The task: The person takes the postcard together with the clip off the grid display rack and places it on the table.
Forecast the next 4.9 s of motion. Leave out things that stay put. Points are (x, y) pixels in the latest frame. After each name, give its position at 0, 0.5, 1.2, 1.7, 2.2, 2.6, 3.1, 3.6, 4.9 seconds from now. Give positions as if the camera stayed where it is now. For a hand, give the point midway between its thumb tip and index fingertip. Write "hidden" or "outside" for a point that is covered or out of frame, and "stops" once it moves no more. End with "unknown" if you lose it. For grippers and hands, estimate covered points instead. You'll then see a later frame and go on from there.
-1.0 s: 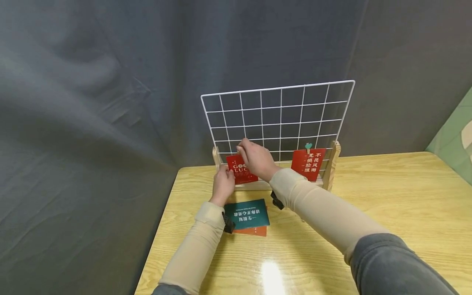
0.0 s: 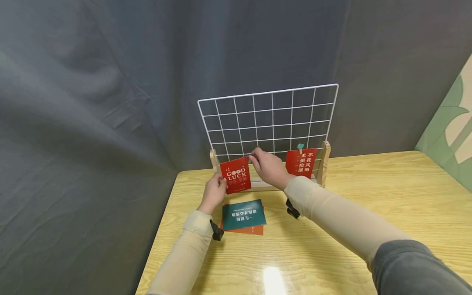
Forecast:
red GOOD LUCK postcard: (236, 175) (236, 180) (239, 192) (243, 201) (244, 206) (243, 210) (243, 212) (246, 216) (256, 221)
wooden clip with purple decoration: (250, 158) (258, 166) (270, 178) (279, 187) (285, 195) (287, 203) (290, 205) (292, 207) (294, 210)
left hand: (230, 181) (230, 185) (232, 194) (234, 201) (235, 206) (234, 210) (234, 213) (235, 215) (277, 177)
right hand: (255, 160) (263, 167) (275, 179) (285, 188) (290, 195) (293, 201) (295, 204) (297, 207) (306, 162)

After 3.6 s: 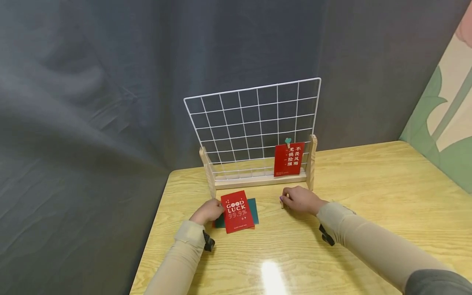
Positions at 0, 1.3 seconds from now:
red GOOD LUCK postcard: (237, 211) (247, 216)
left hand: (227, 211) (267, 172)
right hand: (288, 201) (294, 156)

